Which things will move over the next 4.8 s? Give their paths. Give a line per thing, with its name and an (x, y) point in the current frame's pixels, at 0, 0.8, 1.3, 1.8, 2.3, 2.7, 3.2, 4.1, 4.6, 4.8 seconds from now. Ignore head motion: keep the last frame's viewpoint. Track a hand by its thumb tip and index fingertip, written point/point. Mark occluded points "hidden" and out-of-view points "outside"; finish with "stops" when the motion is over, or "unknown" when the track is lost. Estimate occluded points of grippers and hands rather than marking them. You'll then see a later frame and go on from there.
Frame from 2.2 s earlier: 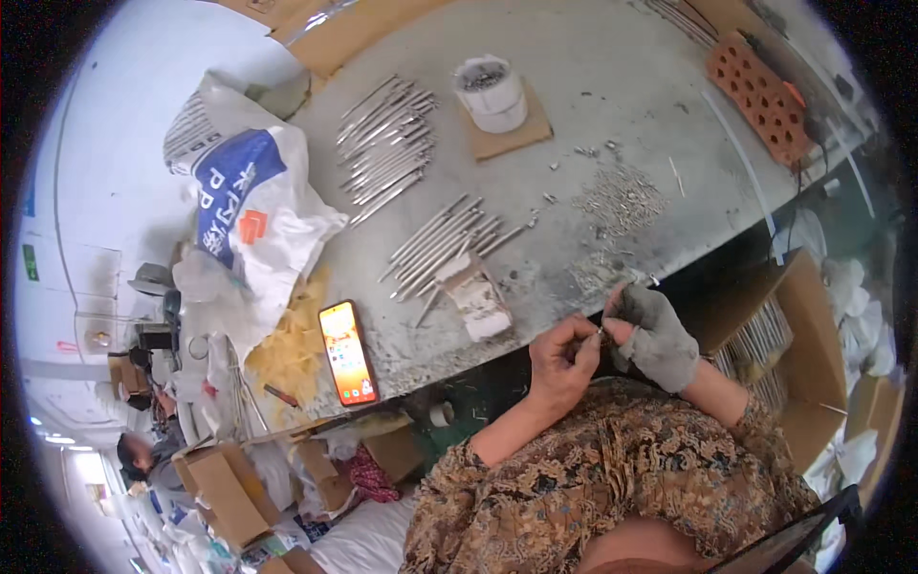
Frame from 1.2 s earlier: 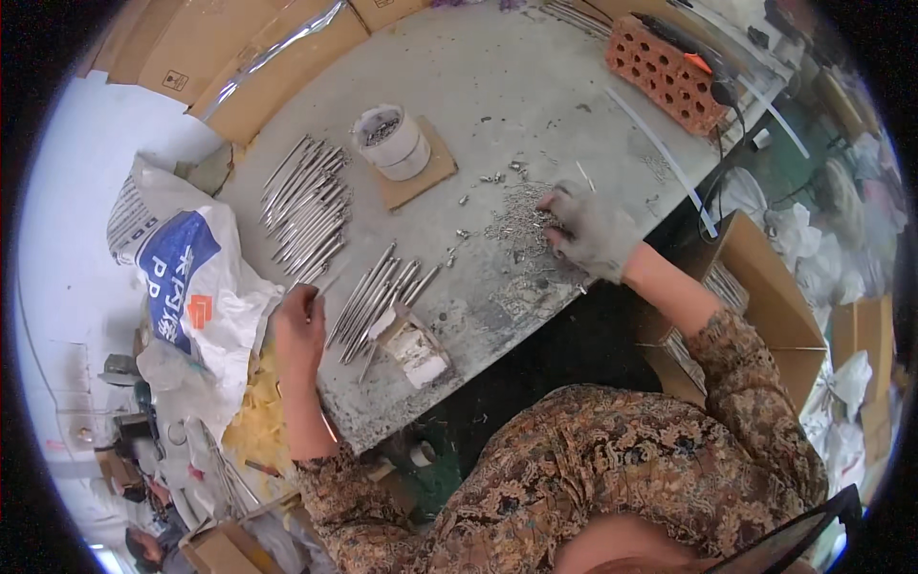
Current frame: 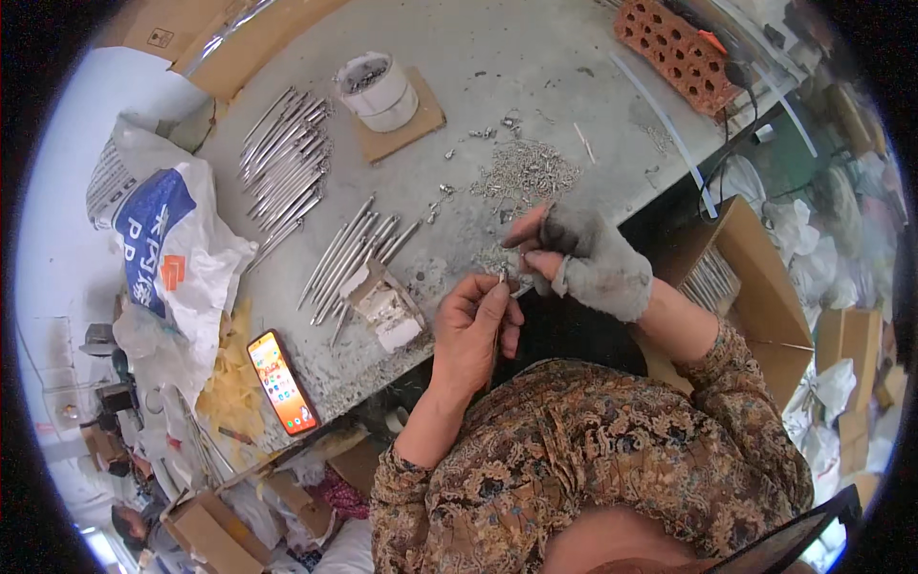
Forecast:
silver metal pen: (498, 323) (498, 348) (502, 346) (496, 330) (506, 324) (512, 313) (517, 306) (536, 321) (499, 322) (507, 318)
small metal ball chain: (521, 254) (510, 274) (511, 277) (515, 282) (516, 285) (514, 287) (518, 288) (508, 299) (502, 306) (508, 303)
left hand: (501, 285)/(511, 288) (507, 297)/(512, 308) (503, 296)/(514, 303) (487, 281)/(489, 280) (506, 290)/(510, 294) (511, 295)/(507, 300) (519, 299)/(514, 300) (537, 331)/(535, 333) (495, 307)/(497, 315) (504, 312)/(506, 317)
right hand: (536, 257)/(519, 242) (520, 278)/(518, 272) (534, 284)/(521, 275) (544, 286)/(532, 274) (529, 277)/(528, 279) (528, 291)/(527, 289) (537, 294)/(535, 285) (543, 287)/(544, 285) (519, 311)/(521, 301) (524, 309)/(528, 296)

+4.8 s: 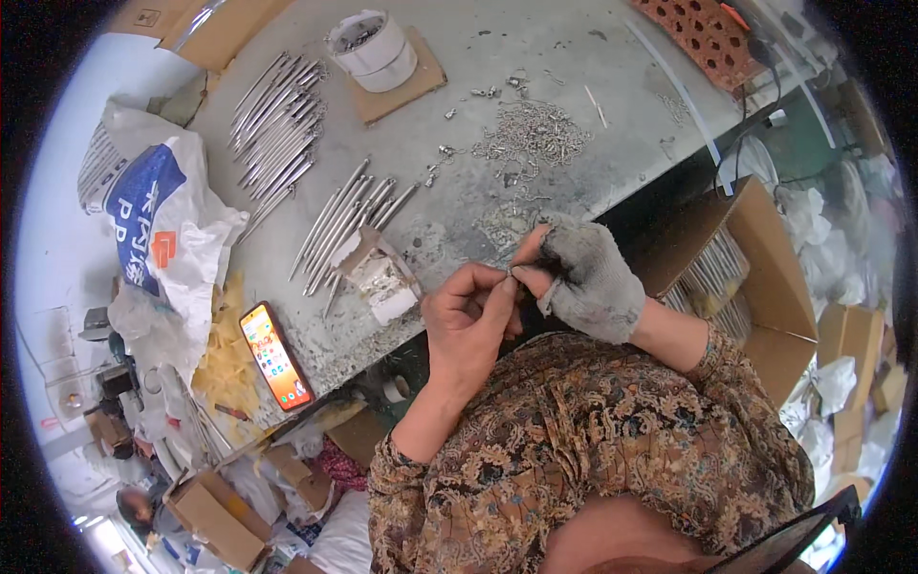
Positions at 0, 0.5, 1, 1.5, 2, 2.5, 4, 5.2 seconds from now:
silver metal pen: (508, 287) (511, 281) (513, 280) (523, 290) (505, 446) hidden hidden (284, 205)
small metal ball chain: (509, 271) (512, 268) (514, 267) (527, 283) hidden hidden hidden hidden
left hand: (504, 281)/(506, 286) (508, 279)/(512, 281) (508, 281)/(508, 279) (514, 289)/(517, 293) (549, 562)/(575, 529) (530, 546)/(552, 510) (310, 172)/(303, 167) (486, 250)/(487, 245)
right hand: (526, 278)/(531, 264) (530, 271)/(531, 261) (531, 279)/(536, 255) (546, 287)/(547, 276) (643, 546)/(609, 529) (646, 534)/(609, 515) (510, 152)/(511, 136) (528, 172)/(525, 164)

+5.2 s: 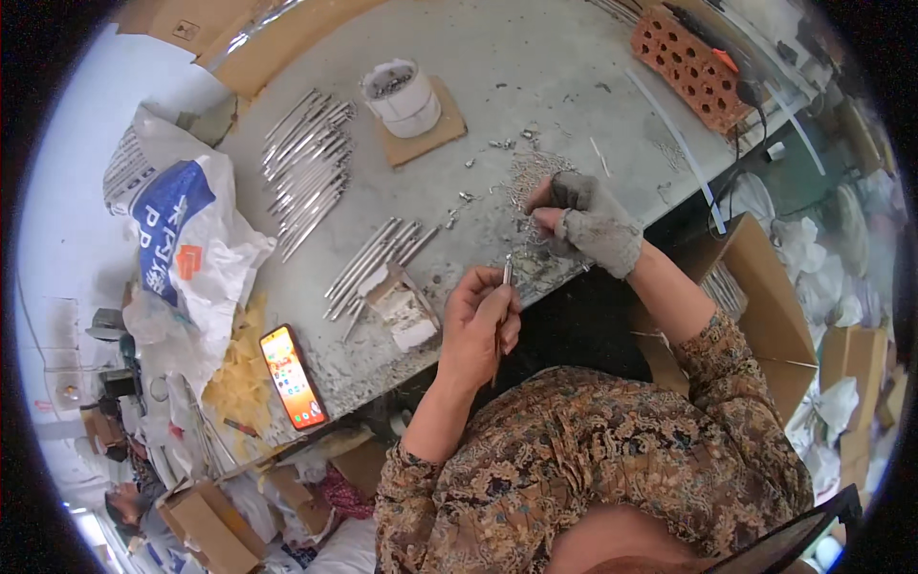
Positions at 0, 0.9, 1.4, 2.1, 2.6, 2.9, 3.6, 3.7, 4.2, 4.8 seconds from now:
silver metal pen: (502, 316) (526, 342) (515, 317) (514, 328) (537, 323) (541, 320) (525, 348) (522, 348) (512, 334) (522, 322)
small metal ball chain: (529, 220) (570, 267) (559, 276) (551, 281) (543, 291) (545, 288) (535, 289) (535, 297) (533, 283) (528, 290)
left hand: (502, 287)/(503, 283) (550, 311)/(551, 315) (536, 292)/(537, 291) (517, 294)/(531, 302) (538, 304)/(550, 321) (545, 306)/(547, 317) (528, 295)/(545, 296) (523, 289)/(539, 292) (504, 287)/(508, 290) (526, 299)/(524, 304)
right hand: (541, 219)/(538, 212) (608, 230)/(610, 274) (572, 262)/(568, 267) (561, 286)/(561, 284) (556, 302)/(563, 290) (555, 303)/(563, 289) (557, 304)/(547, 284) (557, 310)/(537, 288) (557, 277)/(556, 279) (545, 293)/(540, 289)

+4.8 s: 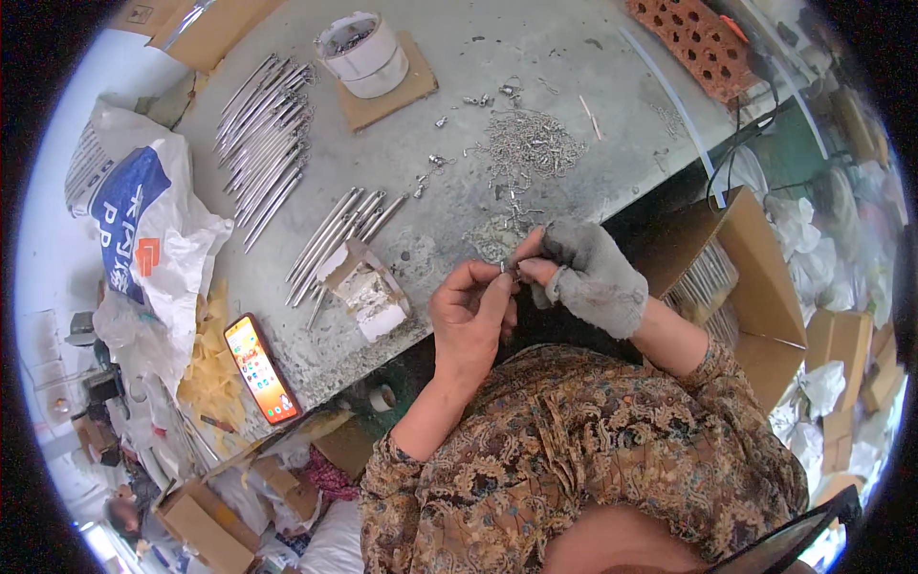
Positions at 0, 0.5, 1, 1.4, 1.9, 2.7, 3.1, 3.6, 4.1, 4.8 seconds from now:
silver metal pen: (502, 304) (507, 288) (517, 283) (518, 285) (521, 292) (513, 294) (529, 319) (305, 302) (267, 221) (267, 221)
silver metal pen: hidden hidden hidden hidden hidden hidden hidden hidden (318, 238) (483, 274)
small metal ball chain: (509, 267) (512, 271) (523, 271) (522, 275) hidden hidden (537, 316) hidden hidden hidden
left hand: (506, 277)/(504, 283) (508, 282)/(505, 289) (518, 284)/(515, 294) (517, 287)/(512, 296) (517, 296)/(517, 295) (513, 294)/(515, 296) (524, 314)/(522, 321) (322, 293)/(319, 273) (325, 228)/(315, 221) (483, 279)/(477, 273)
right hand: (529, 271)/(523, 265) (529, 278)/(525, 269) (536, 269)/(536, 255) (532, 279)/(535, 264) (537, 294)/(527, 263) (532, 297)/(528, 277) (542, 301)/(538, 283) (543, 287)/(530, 258) (543, 180)/(538, 149) (531, 148)/(525, 134)

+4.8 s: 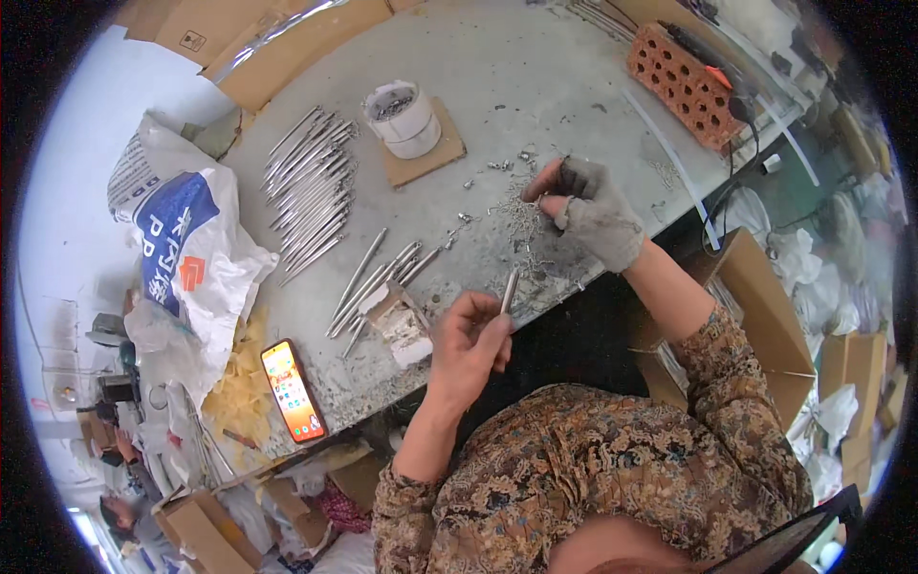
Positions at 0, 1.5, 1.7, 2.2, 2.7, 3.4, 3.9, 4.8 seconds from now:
silver metal pen: (503, 311) (536, 356) (527, 351) (513, 363) (535, 354) (529, 352) (525, 361) (534, 338)
small metal ball chain: (536, 210) (563, 272) (549, 286) (534, 316) (537, 319) (545, 319) (557, 314) (538, 317)
left hand: (503, 316)/(498, 311) (556, 349)/(539, 350) (544, 340)/(536, 341) (509, 308)/(517, 310) (522, 312)/(530, 317) (534, 321)/(535, 329) stops
right hand: (544, 206)/(540, 194) (584, 258)/(582, 275) (559, 285)/(564, 290) (562, 327)/(539, 291) (562, 300)/(557, 301) (565, 315)/(553, 306) (573, 304)/(569, 300) (552, 324)/(552, 313)

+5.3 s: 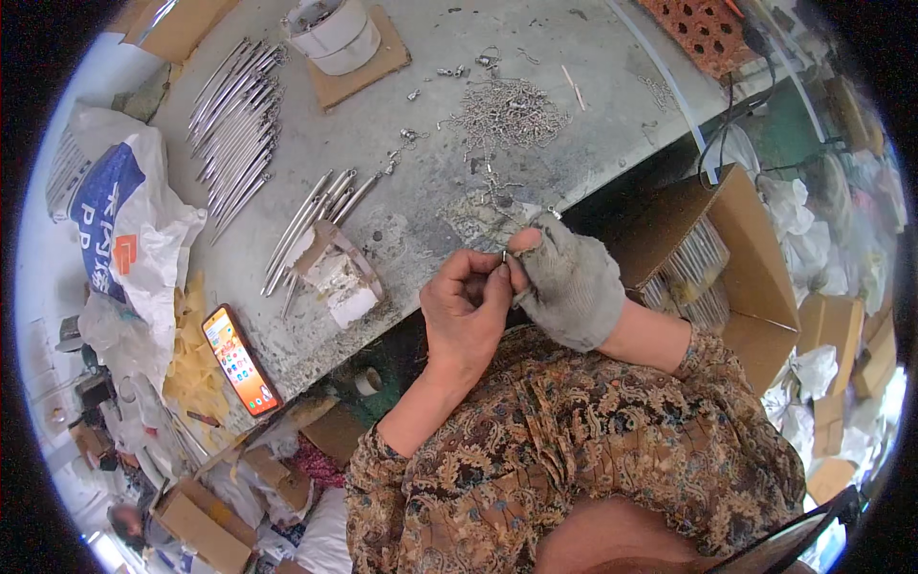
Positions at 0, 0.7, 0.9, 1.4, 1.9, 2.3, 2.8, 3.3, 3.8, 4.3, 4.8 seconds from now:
silver metal pen: (503, 268) (507, 275) (508, 274) (512, 289) (522, 302) (511, 306) (233, 210) (216, 237) stops
silver metal pen: hidden hidden hidden hidden hidden hidden hidden hidden (305, 213) (277, 203) (445, 225)
small metal ball chain: (505, 255) (508, 263) (509, 263) (513, 280) (530, 300) (525, 278) hidden hidden hidden hidden hidden
small metal ball chain: hidden hidden hidden hidden hidden hidden hidden hidden hidden (508, 111) (499, 185)
left hand: (505, 265)/(506, 267) (501, 273)/(505, 275) (505, 272)/(509, 276) (508, 284)/(504, 290) (513, 292)/(518, 303) (506, 299)/(513, 302) (237, 209)/(227, 195) (312, 194)/(300, 180) (317, 200)/(309, 190) (300, 186)/(288, 177) (490, 200)/(483, 173)
right hand: (518, 281)/(520, 247) (521, 261)/(523, 247) (523, 266)/(525, 252) (530, 280)/(527, 277) (531, 279)/(534, 276) (536, 257)/(534, 245) (523, 217)/(525, 186) (516, 175)/(528, 161) (509, 137)/(511, 124) (519, 111)/(516, 103) (520, 185)/(512, 172)

